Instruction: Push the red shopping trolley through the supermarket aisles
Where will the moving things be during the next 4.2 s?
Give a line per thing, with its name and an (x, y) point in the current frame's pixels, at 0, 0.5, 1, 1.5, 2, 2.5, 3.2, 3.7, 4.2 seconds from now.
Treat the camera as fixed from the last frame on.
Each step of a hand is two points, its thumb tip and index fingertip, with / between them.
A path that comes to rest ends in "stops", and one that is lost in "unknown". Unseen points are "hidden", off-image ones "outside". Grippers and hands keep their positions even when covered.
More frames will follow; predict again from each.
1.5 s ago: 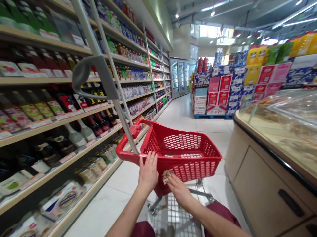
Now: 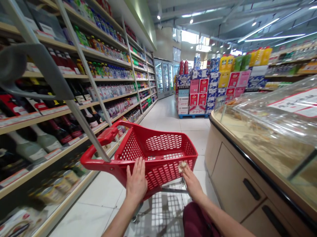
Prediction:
crumpled white cloth: (182, 167) (192, 169) (177, 174) (173, 167) (183, 153) (176, 154) (181, 151) (190, 151) (190, 150)
left hand: (142, 176)/(144, 159) (142, 176)/(144, 160) (164, 181)/(164, 168) (176, 174)/(175, 166) (144, 164)/(144, 156) (147, 170)/(146, 157) (149, 172)/(149, 158) (149, 173)/(150, 159) (152, 173)/(150, 160)
right hand: (185, 174)/(179, 167) (192, 176)/(189, 166) (181, 180)/(178, 170) (171, 180)/(170, 165) (184, 159)/(179, 152) (182, 165)/(176, 158) (185, 161)/(179, 154) (188, 158)/(184, 150) (190, 161)/(186, 152)

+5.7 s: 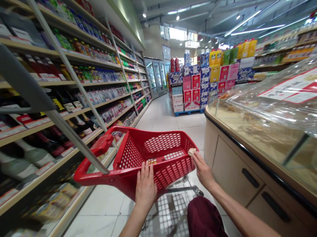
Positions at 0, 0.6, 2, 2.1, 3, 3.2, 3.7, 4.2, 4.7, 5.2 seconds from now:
crumpled white cloth: (192, 152) (174, 174) (142, 176) (139, 185) (112, 181) (116, 164) (142, 158) (166, 153) (183, 148) (187, 148)
left hand: (151, 182)/(151, 165) (150, 183)/(152, 166) (119, 189)/(107, 177) (120, 189)/(112, 173) (116, 206)/(117, 179) (116, 202)/(119, 179) (134, 177)/(136, 161) (139, 179)/(139, 163) stops
right hand: (197, 167)/(191, 158) (181, 181)/(172, 175) (147, 186)/(137, 182) (144, 188)/(133, 185) (126, 190)/(114, 186) (116, 170)/(108, 163) (150, 166)/(141, 160) (172, 161)/(166, 155) (185, 160)/(179, 151) unknown

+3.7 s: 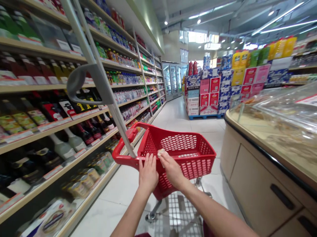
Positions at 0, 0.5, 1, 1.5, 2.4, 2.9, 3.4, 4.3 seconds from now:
crumpled white cloth: (161, 153) (184, 153) (200, 150) (205, 150) (214, 150) (213, 151) stops
left hand: (154, 169)/(156, 156) (158, 172)/(158, 158) (158, 173)/(157, 159) (159, 173)/(157, 159) (160, 174)/(158, 160) (161, 175)/(158, 160) stops
right hand: (168, 162)/(160, 155) (189, 161)/(183, 154) (202, 163)/(196, 153) unknown

